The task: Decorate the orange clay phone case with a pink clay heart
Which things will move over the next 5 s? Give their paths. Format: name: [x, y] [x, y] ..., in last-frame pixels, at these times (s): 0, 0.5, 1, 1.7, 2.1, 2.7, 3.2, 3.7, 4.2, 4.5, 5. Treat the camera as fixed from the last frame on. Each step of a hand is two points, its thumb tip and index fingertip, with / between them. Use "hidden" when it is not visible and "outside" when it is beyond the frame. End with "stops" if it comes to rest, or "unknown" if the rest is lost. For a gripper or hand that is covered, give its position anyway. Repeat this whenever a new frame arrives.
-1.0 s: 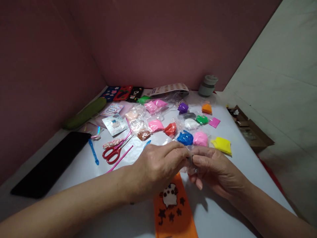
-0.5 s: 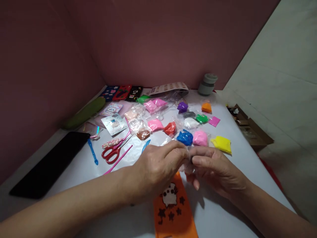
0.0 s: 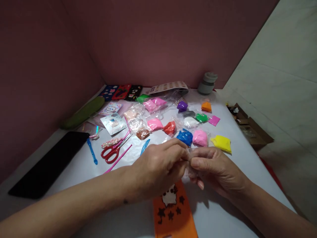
small clear bag of black clay: [189, 165] [209, 152] [225, 156] [214, 168] hidden hidden hidden hidden hidden hidden hidden
small piece of black clay: hidden [181, 143] [181, 149] hidden hidden [166, 156] [159, 156] [157, 158] [161, 160] hidden hidden
left hand: [184, 162]/[186, 166] [182, 142]/[187, 152] [183, 150]/[179, 154] [184, 167]/[186, 143] [171, 160]/[169, 138] [168, 160]/[171, 138] [162, 156]/[169, 137] [161, 165]/[170, 137] [166, 167]/[172, 139] [174, 176]/[176, 145] [168, 151]/[169, 144]
right hand: [189, 161]/[190, 170] [207, 154]/[204, 148] [222, 156]/[222, 144] [221, 157]/[220, 158] [173, 147]/[175, 154] [179, 148]/[179, 153] [180, 147]/[182, 153] [181, 148]/[181, 153] [178, 156]/[174, 154] [169, 185]/[160, 165] [171, 165]/[173, 169]

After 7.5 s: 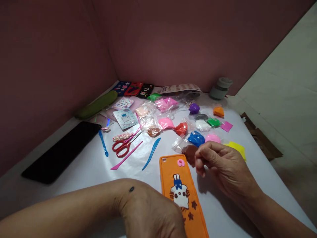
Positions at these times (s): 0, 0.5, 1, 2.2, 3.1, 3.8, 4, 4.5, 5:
small piece of black clay: hidden hidden hidden hidden [191, 166] [185, 162] [185, 162] [187, 163] [188, 161]
right hand: [198, 146]/[199, 158] [198, 149]/[199, 162] [198, 148]/[198, 162] [197, 147]/[196, 163] [193, 154]/[190, 184] [187, 159]/[188, 163] [187, 158]/[187, 164] [186, 167]/[181, 159] [191, 161]/[190, 169]

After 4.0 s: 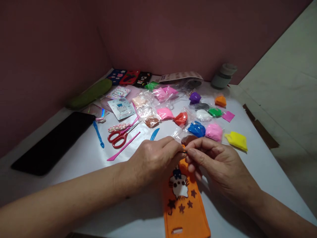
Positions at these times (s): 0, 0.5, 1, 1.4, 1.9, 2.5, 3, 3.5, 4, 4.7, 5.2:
small piece of black clay: [184, 151] [186, 152] [188, 151] [189, 151] [194, 146] [189, 148] [187, 150] [185, 152] [185, 153] [185, 154] [189, 152]
left hand: [184, 152]/[180, 156] [184, 149]/[179, 158] [182, 139]/[179, 157] [181, 138]/[178, 158] [182, 138]/[177, 158] [187, 156]/[188, 149] [183, 154]/[187, 156] [180, 155]/[183, 152] [188, 157]/[182, 154] [192, 164]/[183, 152] [182, 152]/[183, 158]
right hand: [187, 148]/[186, 153] [186, 157]/[180, 148] [191, 150]/[189, 159] [190, 150]/[192, 155] [194, 142]/[191, 157] [189, 146]/[192, 160] [185, 151]/[188, 169] [184, 150]/[187, 160] [184, 149]/[190, 168] [186, 151]/[190, 164] [190, 145]/[190, 158]

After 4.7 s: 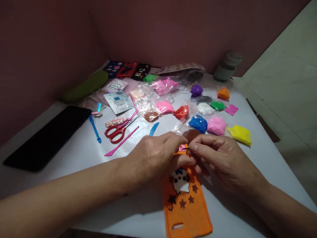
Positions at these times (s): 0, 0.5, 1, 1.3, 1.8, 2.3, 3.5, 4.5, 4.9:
small piece of black clay: [186, 148] [190, 146] [187, 146] [188, 146] [189, 147] [190, 148] [185, 145] [185, 138] [186, 139]
left hand: [194, 158]/[184, 147] [183, 146]/[184, 152] [183, 146]/[182, 155] [185, 142]/[181, 159] [192, 153]/[192, 154] [184, 149]/[188, 152] [193, 153]/[183, 153] [191, 144]/[185, 153] [189, 143]/[189, 157]
right hand: [187, 145]/[191, 159] [192, 139]/[191, 152] [186, 149]/[184, 144] [189, 145]/[189, 147] [188, 143]/[195, 154] [191, 140]/[192, 155] [203, 134]/[195, 144] [204, 131]/[196, 140] [204, 132]/[194, 140]

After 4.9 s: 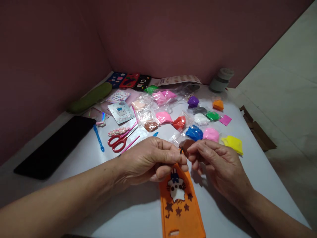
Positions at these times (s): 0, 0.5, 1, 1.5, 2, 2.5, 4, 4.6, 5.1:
small piece of black clay: [181, 151] [183, 156] [184, 162] [186, 167] [186, 162] hidden [186, 157] [188, 160] [189, 162]
left hand: [184, 156]/[184, 168] [189, 168]/[176, 173] [188, 168]/[185, 177] [189, 162]/[184, 177] [187, 162]/[187, 175] [187, 163]/[187, 179] [186, 158]/[190, 175] [190, 161]/[183, 168] [186, 153]/[189, 175]
right hand: [197, 145]/[189, 152] [188, 160]/[179, 150] [184, 161]/[182, 159] [188, 159]/[192, 168] [186, 157]/[184, 159] [186, 159]/[188, 164] [188, 158]/[183, 152] [185, 160]/[180, 151] [190, 158]/[188, 157]

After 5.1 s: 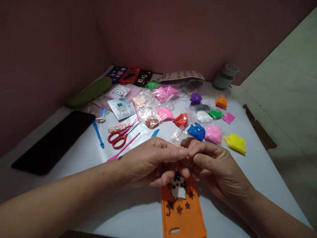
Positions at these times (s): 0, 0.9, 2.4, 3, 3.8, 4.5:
left hand: [188, 152]/[192, 174] [188, 152]/[194, 173] [196, 169]/[185, 166] [195, 175]/[188, 172] [199, 172]/[183, 175] [197, 166]/[184, 172]

